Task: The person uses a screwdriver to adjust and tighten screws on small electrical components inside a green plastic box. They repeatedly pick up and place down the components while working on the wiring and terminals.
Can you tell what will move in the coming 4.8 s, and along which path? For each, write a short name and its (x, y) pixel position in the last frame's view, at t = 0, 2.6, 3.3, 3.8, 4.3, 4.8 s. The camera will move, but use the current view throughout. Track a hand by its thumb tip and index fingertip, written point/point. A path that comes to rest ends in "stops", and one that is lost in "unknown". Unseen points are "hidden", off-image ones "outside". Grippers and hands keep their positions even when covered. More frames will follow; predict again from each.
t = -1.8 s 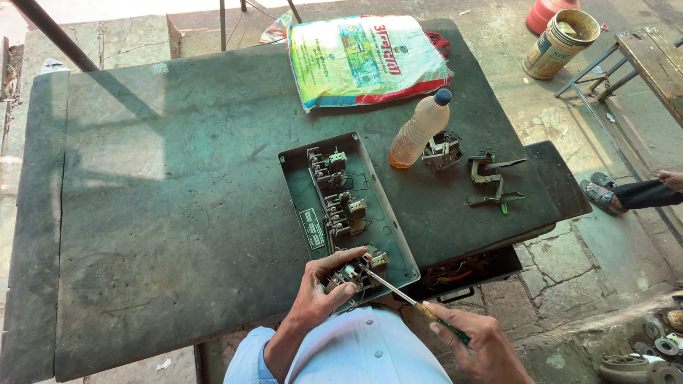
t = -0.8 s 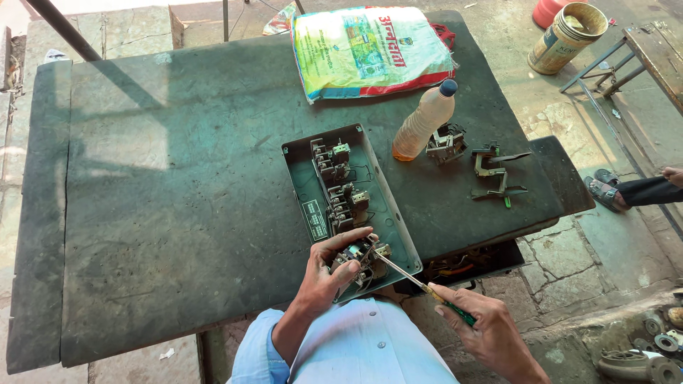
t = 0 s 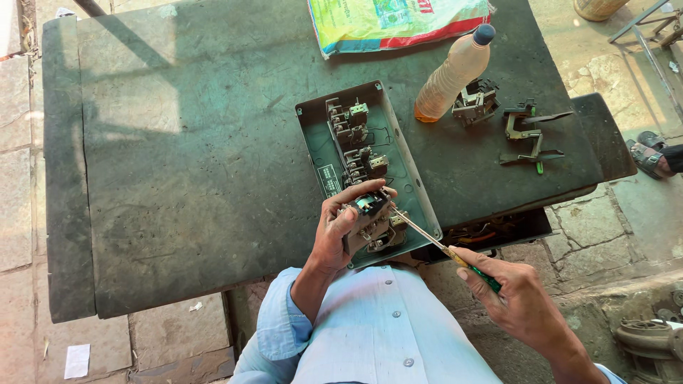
grey and black electrical relay block: (368, 217) (335, 251) (350, 246) (367, 240) (371, 233) (378, 216)
green-handled screwdriver with shiny shaft: (445, 251) (422, 240) (431, 253) (438, 257) (441, 259) (459, 247)
left hand: (349, 214)/(381, 184) (331, 256)/(351, 213) (344, 253)/(364, 208) (361, 244)/(377, 204) (366, 237)/(379, 200) (358, 210)/(391, 179)
right hand: (461, 277)/(455, 248) (432, 247)/(430, 231) (449, 267)/(439, 247) (452, 279)/(441, 253) (454, 279)/(444, 249) (478, 277)/(469, 242)

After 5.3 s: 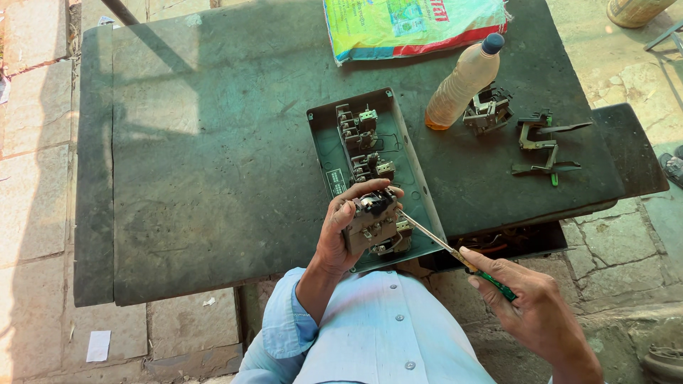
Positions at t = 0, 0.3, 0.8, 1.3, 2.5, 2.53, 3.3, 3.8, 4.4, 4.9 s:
green-handled screwdriver with shiny shaft: (455, 254) (454, 252) (449, 252) (444, 251) (448, 242) (447, 242) (443, 245) (440, 247) (440, 247) (446, 258)
left hand: (347, 208)/(385, 182) (354, 212)/(388, 185) (367, 225)/(389, 192) (352, 217)/(379, 187) (354, 218)/(379, 189) (353, 219)/(378, 189) (346, 220)/(376, 188) (343, 215)/(373, 189) (340, 213)/(372, 188) (351, 216)/(381, 194)
right hand: (472, 285)/(465, 252) (473, 284)/(465, 249) (471, 289)/(459, 249) (465, 285)/(453, 246) (469, 271)/(455, 233) (469, 271)/(456, 233) (464, 277)/(451, 240) (482, 276)/(452, 244) (478, 272)/(450, 246) (458, 289)/(456, 254)

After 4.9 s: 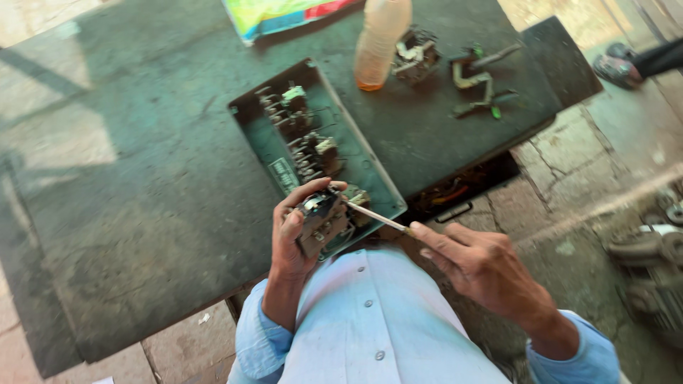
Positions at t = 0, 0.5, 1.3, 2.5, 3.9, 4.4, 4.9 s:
grey and black electrical relay block: (322, 220) (328, 223) (335, 220) (356, 197) (341, 203) stops
green-handled screwdriver with shiny shaft: (406, 229) (394, 248) (404, 243) (413, 231) (403, 226) stops
left hand: (296, 215)/(327, 181) (309, 218)/(334, 191) (314, 212)/(339, 186) (328, 181)/(354, 161) (334, 187)/(342, 170) (326, 187)/(343, 173) (320, 187)/(343, 172)
right hand: (424, 256)/(414, 223) (408, 278)/(405, 245) (418, 272)/(412, 237) (442, 244)/(423, 222) (434, 248)/(408, 215) (455, 232)/(407, 216) (429, 248)/(404, 218)

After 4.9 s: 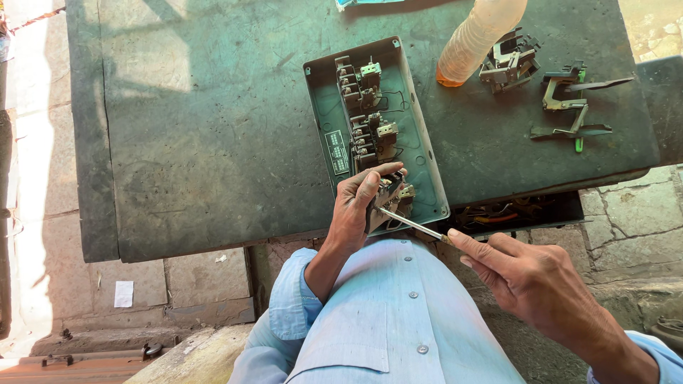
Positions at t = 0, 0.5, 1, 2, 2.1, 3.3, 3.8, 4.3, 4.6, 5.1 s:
green-handled screwdriver with shiny shaft: (442, 238) (441, 240) (439, 240) (439, 247) (438, 246) (436, 251) (454, 247) (449, 252) (452, 249) (445, 250)
left hand: (372, 176)/(398, 167) (368, 174)/(398, 167) (366, 174)/(402, 170) (369, 176)/(402, 171) (369, 176)/(401, 170) (383, 186)/(407, 175) (350, 169)/(393, 163) (340, 171)/(387, 162) (347, 176)/(391, 169) (345, 176)/(388, 168)
right hand: (466, 270)/(449, 231) (466, 270)/(449, 231) (464, 260)/(451, 236) (461, 268)/(450, 243) (461, 270)/(451, 243) (459, 275)/(446, 246) (478, 274)/(468, 242) (467, 276)/(458, 242) (473, 276)/(462, 244) (469, 285)/(456, 244)

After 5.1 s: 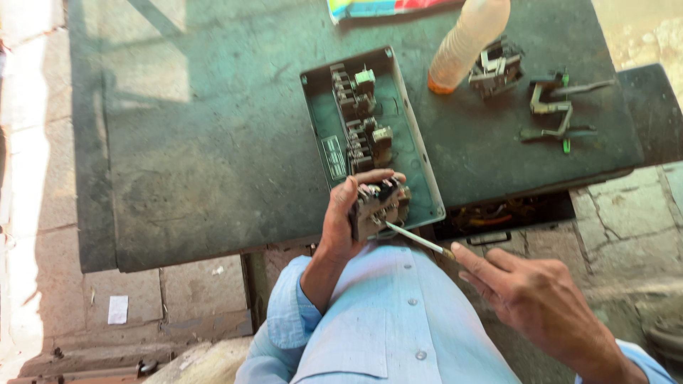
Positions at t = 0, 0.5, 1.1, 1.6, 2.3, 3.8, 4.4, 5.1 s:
grey and black electrical relay block: (376, 209) (376, 208) (387, 205) (392, 214) (438, 238) (443, 271) (439, 277) (432, 273)
green-handled screwdriver with shiny shaft: (445, 252) (443, 248) (475, 234) (432, 159) stops
metal tool drawer: (502, 214) (502, 214) (502, 214) (502, 214) (478, 218) (483, 253) (496, 255) (496, 255)
left hand: (346, 180)/(388, 173) (349, 180)/(386, 172) (356, 175)/(393, 171) (362, 188)/(396, 180) (415, 207)/(449, 211) (425, 238)/(457, 248) (425, 246)/(454, 254) (417, 245)/(445, 251)
right hand: (469, 286)/(455, 246) (465, 276)/(450, 239) (489, 258)/(485, 230) (465, 177)/(471, 153) (504, 237)/(477, 233) (521, 290)/(507, 278) (482, 220)/(485, 220) (486, 222)/(488, 223)

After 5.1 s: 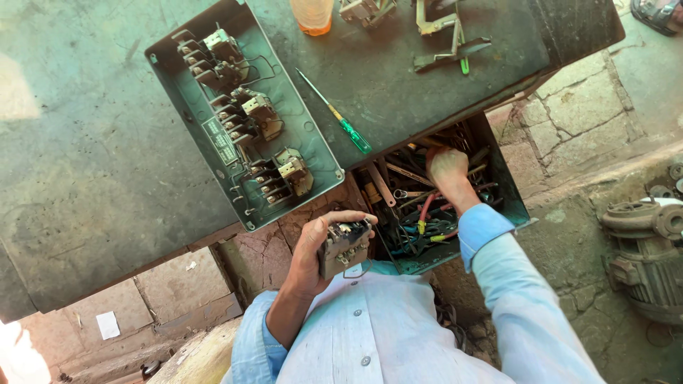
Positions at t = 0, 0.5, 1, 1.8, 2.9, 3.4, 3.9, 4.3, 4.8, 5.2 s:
grey and black electrical relay block: (346, 246) (363, 244) (363, 246) (343, 233) (309, 226) (196, 251) (172, 251) (185, 247) stops
green-handled screwdriver with worn yellowish shaft: hidden hidden hidden hidden (425, 206) (321, 267) (290, 262) (283, 253) (292, 246) (291, 248)
left hand: (321, 221)/(361, 217) (348, 216)/(382, 217) (347, 218)/(382, 218) (320, 201)/(359, 202) (272, 196)/(319, 187) (147, 231)/(204, 208) (127, 239)/(190, 211) (144, 239)/(203, 201) (140, 244)/(198, 204) (139, 245)/(197, 204)
right hand: (434, 159)/(437, 160) (429, 163)/(430, 165) (424, 162)/(422, 156) (447, 168)/(450, 158) (447, 236)/(439, 210) (336, 292)/(335, 261) (316, 289)/(295, 262) (311, 281)/(289, 248) (319, 274)/(297, 237) (318, 276)/(295, 240)

